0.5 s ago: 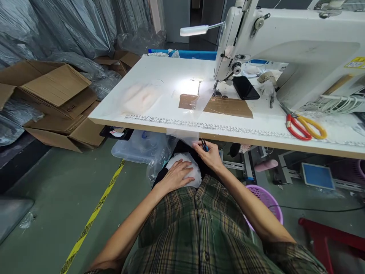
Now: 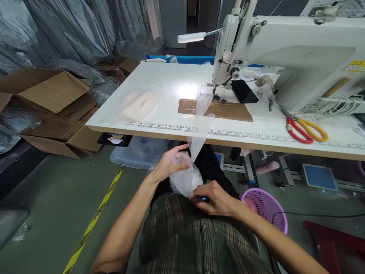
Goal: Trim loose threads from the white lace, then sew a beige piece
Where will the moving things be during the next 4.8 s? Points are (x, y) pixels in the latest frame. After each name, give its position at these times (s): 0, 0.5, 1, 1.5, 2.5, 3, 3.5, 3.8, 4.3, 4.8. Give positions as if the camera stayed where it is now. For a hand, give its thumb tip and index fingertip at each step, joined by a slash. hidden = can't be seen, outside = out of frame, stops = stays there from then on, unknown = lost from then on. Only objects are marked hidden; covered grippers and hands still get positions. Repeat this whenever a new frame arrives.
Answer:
blue thread snips: (202, 199) (192, 165) (189, 166) (202, 177) (206, 166) (207, 180) (190, 163) (189, 167) (201, 176) (212, 166)
chain of sheer white lace pieces: (198, 129) (197, 130) (197, 127) (197, 127) (210, 131) (203, 134) (198, 137) (198, 134) (198, 134) (203, 140)
bunch of white lace pieces: (186, 177) (185, 179) (183, 178) (185, 180) (190, 165) (189, 186) (185, 180) (185, 180) (184, 184) (190, 185)
left hand: (190, 167)/(189, 147) (188, 169)/(188, 171) (188, 169)/(186, 173) (192, 169)/(192, 165) (201, 184)/(195, 181) (196, 177)/(192, 177) (191, 171)/(192, 172) (190, 172)/(190, 175) (191, 170)/(191, 168) (199, 167)/(197, 170)
right hand: (195, 203)/(189, 203) (194, 164)/(195, 176) (190, 166)/(194, 176) (192, 182)/(198, 183) (199, 167)/(198, 171) (197, 182)/(196, 183) (192, 165)/(194, 173) (191, 169)/(196, 177) (192, 181)/(194, 180) (201, 167)/(201, 163)

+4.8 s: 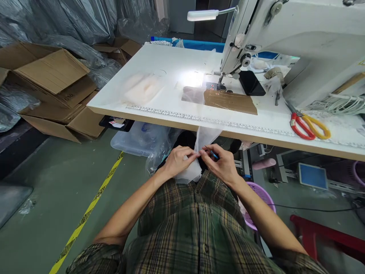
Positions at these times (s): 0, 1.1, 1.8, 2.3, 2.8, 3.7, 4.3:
blue thread snips: (212, 155) (196, 157) (190, 159) (208, 157) (205, 154) (190, 149) (190, 152)
chain of sheer white lace pieces: (205, 129) (189, 124) (190, 119) (190, 119) (187, 125) (187, 124) (197, 117)
left hand: (199, 156)/(197, 159) (191, 163)/(191, 163) (191, 162)/(189, 165) (192, 167)/(192, 154) (181, 153)/(190, 140) (189, 154)/(188, 156) (190, 156)/(187, 160)
right hand: (201, 155)/(202, 152) (199, 157)/(193, 167) (191, 157)/(194, 168) (198, 157)/(201, 150) (192, 155)/(195, 161) (191, 149)/(191, 158) (190, 155)/(192, 159)

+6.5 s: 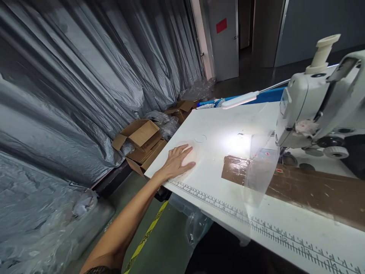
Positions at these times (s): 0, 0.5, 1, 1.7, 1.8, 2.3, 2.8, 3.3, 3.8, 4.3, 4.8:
chain of sheer white lace pieces: (255, 190) (255, 190) (255, 190) (257, 213) (259, 216) (256, 221) (256, 221) (259, 238) (243, 240) (240, 235) (241, 229)
left hand: (194, 165)/(194, 150) (189, 203)/(195, 193) (225, 273)/(231, 253) outside outside outside outside/(238, 270) (241, 271)/(240, 270) outside outside outside

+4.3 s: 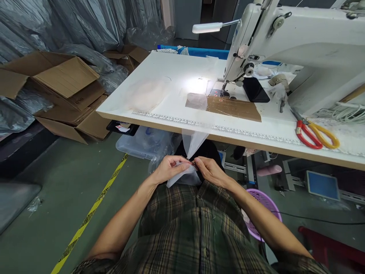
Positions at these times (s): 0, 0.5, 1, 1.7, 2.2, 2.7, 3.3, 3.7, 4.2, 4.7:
blue thread snips: (193, 162) (188, 162) (194, 164) (200, 163) (209, 170) (211, 148) (202, 174) (195, 162) (191, 162) (198, 170)
chain of sheer white lace pieces: (195, 131) (196, 127) (196, 127) (196, 127) (196, 127) (192, 136) (191, 129) (190, 128) (191, 124) (191, 124)
left hand: (191, 167)/(191, 168) (190, 167)/(189, 171) (193, 168)/(192, 171) (193, 167)/(191, 171) (189, 154)/(185, 146) (199, 162)/(197, 164) (188, 165)/(192, 152) (190, 166)/(188, 167) stops
right hand: (195, 160)/(198, 172) (192, 163)/(195, 172) (197, 163)/(193, 172) (193, 168)/(194, 172) (201, 170)/(206, 171) (207, 147)/(198, 149) (193, 174)/(189, 173) (201, 161)/(196, 172) (192, 161)/(192, 170) (189, 172)/(191, 173)

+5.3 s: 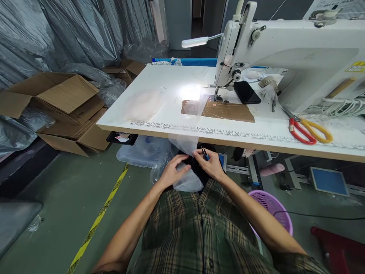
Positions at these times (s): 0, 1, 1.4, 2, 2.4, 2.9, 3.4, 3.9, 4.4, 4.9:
blue thread snips: (205, 155) (191, 163) (190, 165) (198, 173) (207, 162) (210, 153) (206, 156) (222, 155) (221, 155) (214, 168)
chain of sheer white lace pieces: (187, 137) (190, 133) (191, 130) (191, 130) (191, 131) (191, 131) (189, 145) (201, 146) (201, 149) (197, 149)
left hand: (189, 168)/(190, 159) (191, 168)/(189, 171) (190, 168)/(188, 170) (191, 168)/(190, 166) (192, 151)/(188, 149) (193, 153)/(192, 155) (191, 182)/(193, 182) (178, 197)/(176, 204) (190, 177)/(191, 165) (162, 168)/(162, 159)
right hand: (194, 154)/(193, 156) (193, 161)/(192, 170) (192, 167)/(192, 174) (190, 180)/(197, 178) (199, 163)/(203, 166) (198, 155)/(199, 157) (198, 156)/(198, 164) (214, 149)/(212, 154) (208, 152)/(208, 156) (203, 169)/(204, 169)

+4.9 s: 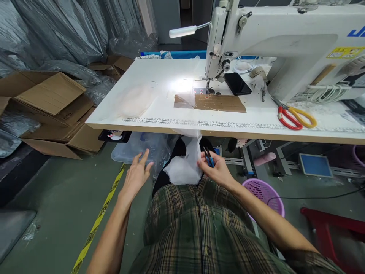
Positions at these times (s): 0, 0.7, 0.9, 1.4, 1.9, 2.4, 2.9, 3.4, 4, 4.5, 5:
blue thread snips: (209, 158) (195, 163) (189, 162) (189, 160) (190, 157) (189, 165) (188, 163) (201, 143) (199, 146) (197, 141) (199, 145)
chain of sheer white lace pieces: (191, 141) (180, 132) (180, 131) (179, 126) (179, 126) (179, 126) (179, 126) (179, 126) (176, 135) (176, 137) (178, 140)
left hand: (158, 163)/(157, 154) (188, 167)/(187, 167) (185, 166)/(186, 166) (184, 165)/(185, 167) (185, 168)/(184, 175) (184, 166)/(186, 170) (184, 166)/(186, 171) (192, 175)/(193, 166) (189, 158)/(189, 160) (190, 162)/(190, 168) (191, 165)/(192, 170)
right hand: (198, 160)/(199, 161) (198, 165)/(194, 174) (192, 159)/(190, 171) (188, 158)/(185, 166) (182, 162)/(182, 165) (192, 162)/(190, 173) (187, 163)/(188, 172) (191, 148)/(193, 140) (187, 147)/(186, 151) (184, 143)/(187, 148) (187, 146)/(188, 152)

